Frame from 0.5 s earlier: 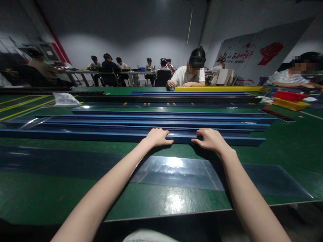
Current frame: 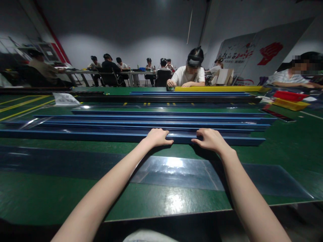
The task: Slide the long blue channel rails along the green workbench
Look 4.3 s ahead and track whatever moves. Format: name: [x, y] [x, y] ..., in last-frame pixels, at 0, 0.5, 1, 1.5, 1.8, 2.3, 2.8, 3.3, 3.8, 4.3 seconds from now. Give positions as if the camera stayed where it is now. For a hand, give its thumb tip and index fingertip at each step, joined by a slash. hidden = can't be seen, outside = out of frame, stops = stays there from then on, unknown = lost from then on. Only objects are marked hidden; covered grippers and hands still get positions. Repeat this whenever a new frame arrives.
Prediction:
long blue channel rail: [132, 134] [132, 134] [132, 134] [131, 134] [138, 134] [144, 134] [144, 134] [148, 134] [152, 134] [151, 134]
left hand: [174, 142]/[166, 137] [174, 142]/[166, 137] [174, 142]/[166, 137] [174, 141]/[167, 137] [173, 140]/[167, 137] [174, 141]/[169, 137] [174, 141]/[169, 137] [174, 141]/[170, 137] [173, 142]/[175, 135] [174, 141]/[172, 136]
right hand: [192, 139]/[198, 139] [189, 138]/[196, 139] [182, 139]/[188, 140] [184, 138]/[191, 140] [194, 138]/[199, 139] [196, 139]/[203, 140] [183, 139]/[188, 139] [189, 139]/[195, 140] [192, 139]/[197, 139] [188, 140]/[187, 135]

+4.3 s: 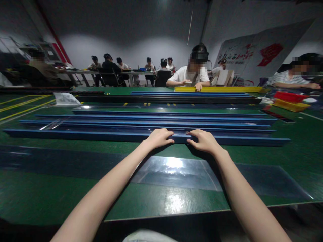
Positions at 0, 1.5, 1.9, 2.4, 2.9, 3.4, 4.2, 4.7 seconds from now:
right hand: [188, 140]/[187, 135] [189, 139]/[193, 142] stops

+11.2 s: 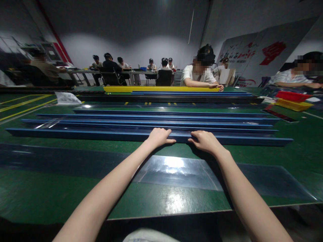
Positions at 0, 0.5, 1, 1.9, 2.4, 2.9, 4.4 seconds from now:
long blue channel rail: [152, 134] [153, 134] [153, 134] [152, 134] [153, 134] [153, 134] [166, 134]
right hand: [190, 139]/[192, 141] [189, 139]/[192, 140] [189, 139]/[192, 140] [186, 139]/[192, 139] stops

